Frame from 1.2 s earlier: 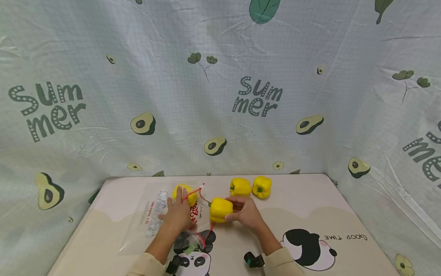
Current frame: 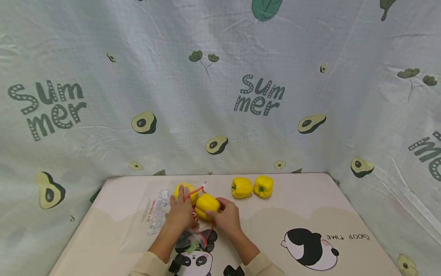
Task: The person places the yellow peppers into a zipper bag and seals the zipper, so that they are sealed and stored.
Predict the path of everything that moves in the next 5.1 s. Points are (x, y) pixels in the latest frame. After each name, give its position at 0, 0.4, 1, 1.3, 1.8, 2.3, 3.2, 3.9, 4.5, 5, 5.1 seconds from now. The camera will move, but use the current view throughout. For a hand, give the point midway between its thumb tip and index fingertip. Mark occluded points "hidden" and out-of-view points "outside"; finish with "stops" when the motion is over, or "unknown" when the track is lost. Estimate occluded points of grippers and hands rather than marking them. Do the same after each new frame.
yellow bell pepper: (207, 206) (204, 202) (203, 200) (203, 200) (198, 195) (193, 192) (191, 192) (189, 193) stops
yellow bell pepper: (186, 193) (186, 193) (183, 190) (182, 189) (178, 190) (171, 191) (169, 192) (168, 193) stops
right hand: (207, 205) (205, 201) (204, 198) (204, 205) (202, 203) (199, 202) stops

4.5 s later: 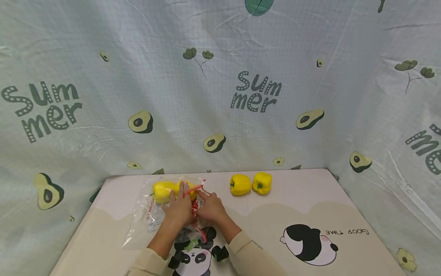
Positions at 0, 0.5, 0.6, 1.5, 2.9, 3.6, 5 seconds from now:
yellow bell pepper: (240, 185) (240, 185) (240, 185) (240, 185) (237, 184) (236, 184) (232, 192)
right hand: (195, 202) (195, 202) (196, 201) (223, 182) (234, 184) (235, 183) (231, 190)

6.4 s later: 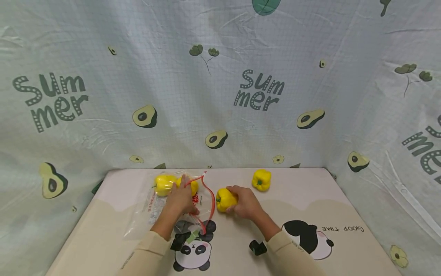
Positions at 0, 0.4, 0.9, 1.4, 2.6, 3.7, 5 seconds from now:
yellow bell pepper: (227, 200) (225, 201) (221, 203) (216, 203) (208, 203) (200, 201) (195, 202)
right hand: (223, 199) (222, 200) (218, 202) (213, 202) (205, 201) (200, 199) (196, 202)

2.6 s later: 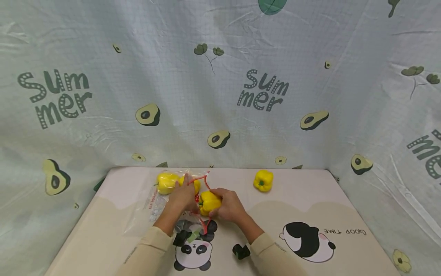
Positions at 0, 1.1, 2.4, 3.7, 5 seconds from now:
yellow bell pepper: (209, 203) (201, 201) (196, 202) (193, 202) (192, 201)
right hand: (206, 201) (201, 199) (198, 201) (197, 203) (194, 202)

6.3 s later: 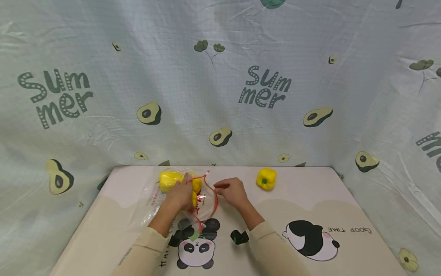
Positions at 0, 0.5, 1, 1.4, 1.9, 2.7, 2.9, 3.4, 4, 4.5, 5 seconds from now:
yellow bell pepper: (266, 179) (266, 179) (266, 179) (266, 179) (263, 179) (259, 182) (258, 182) (255, 184) (255, 186) (252, 189) (249, 194)
right hand: (211, 187) (232, 178) (255, 167) (269, 169) (265, 177) (259, 180) (258, 181) (255, 182) (256, 184) (253, 187) (249, 191)

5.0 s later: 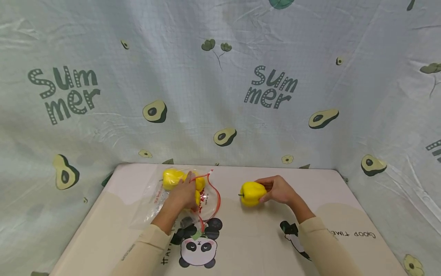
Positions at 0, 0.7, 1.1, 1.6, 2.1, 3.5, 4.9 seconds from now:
yellow bell pepper: (253, 194) (248, 198) (245, 201) (240, 203) (237, 203) (211, 199) (208, 196)
right hand: (253, 191) (248, 195) (246, 198) (240, 200) (237, 200) (212, 197) (207, 196)

